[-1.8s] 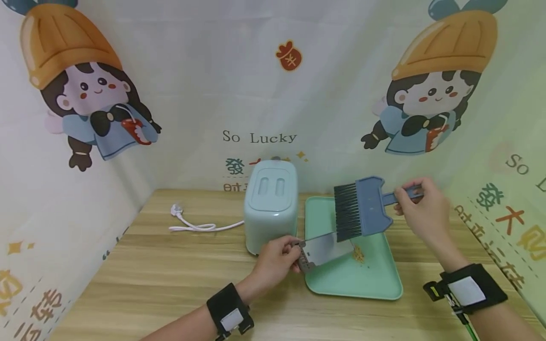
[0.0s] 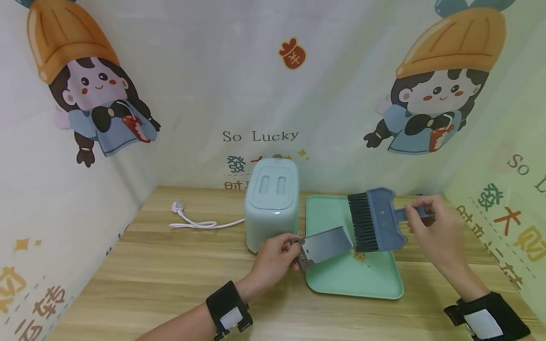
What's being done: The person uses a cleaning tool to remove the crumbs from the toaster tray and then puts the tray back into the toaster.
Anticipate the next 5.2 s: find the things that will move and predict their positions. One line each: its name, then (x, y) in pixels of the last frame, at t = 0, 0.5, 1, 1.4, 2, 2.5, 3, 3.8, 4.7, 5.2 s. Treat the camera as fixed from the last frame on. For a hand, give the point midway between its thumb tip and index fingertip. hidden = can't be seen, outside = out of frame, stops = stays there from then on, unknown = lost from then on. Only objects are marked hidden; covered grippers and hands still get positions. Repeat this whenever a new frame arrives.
blue hand brush with black bristles: (383, 219) (380, 219) (367, 231) (390, 226) (387, 229) (410, 221) (410, 211) (439, 220) (433, 234) (433, 237)
right hand: (394, 203) (391, 202) (381, 206) (402, 204) (401, 209) (429, 209) (432, 205) (439, 225) (432, 240) (429, 251)

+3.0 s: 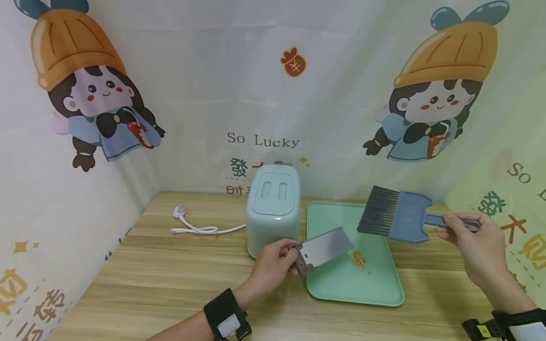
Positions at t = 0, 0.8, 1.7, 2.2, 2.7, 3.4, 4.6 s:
blue hand brush with black bristles: (408, 216) (437, 225) (432, 239) (432, 243) stops
metal toaster crumb tray: (324, 249) (323, 248) (323, 249) (323, 250) (323, 249) (326, 238) (328, 260)
left hand: (291, 243) (290, 242) (290, 243) (289, 244) (291, 244) (295, 238) (259, 186)
right hand: (430, 211) (437, 230) (431, 246) (428, 257) (429, 258) (334, 241) (323, 267)

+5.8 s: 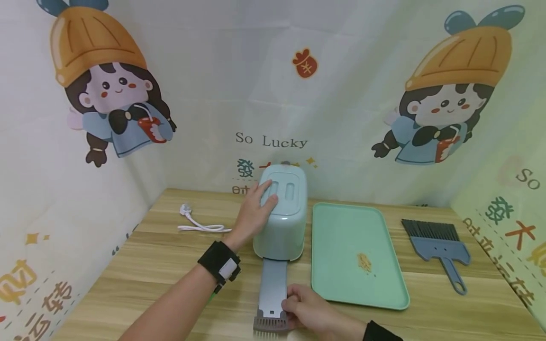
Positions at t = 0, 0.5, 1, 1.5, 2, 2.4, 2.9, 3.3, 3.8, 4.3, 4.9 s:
metal toaster crumb tray: (273, 293) (273, 282) (273, 279) (274, 272) (275, 270) stops
right hand: (273, 293) (273, 279) (273, 273) (275, 266) (279, 260) (278, 260) (285, 260) (292, 257) (286, 248) (286, 244) (288, 241)

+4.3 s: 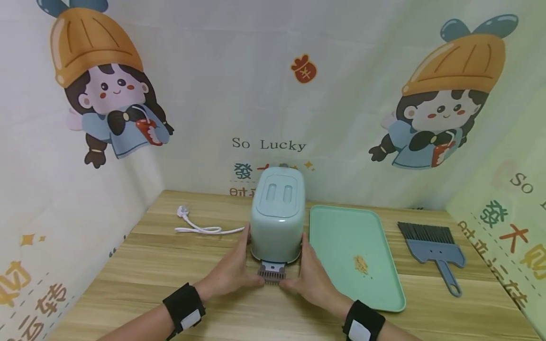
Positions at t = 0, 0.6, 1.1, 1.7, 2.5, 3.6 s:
left hand: (253, 245) (253, 244) (251, 239) (253, 237) stops
right hand: (283, 247) (285, 244) (284, 241) (285, 238) stops

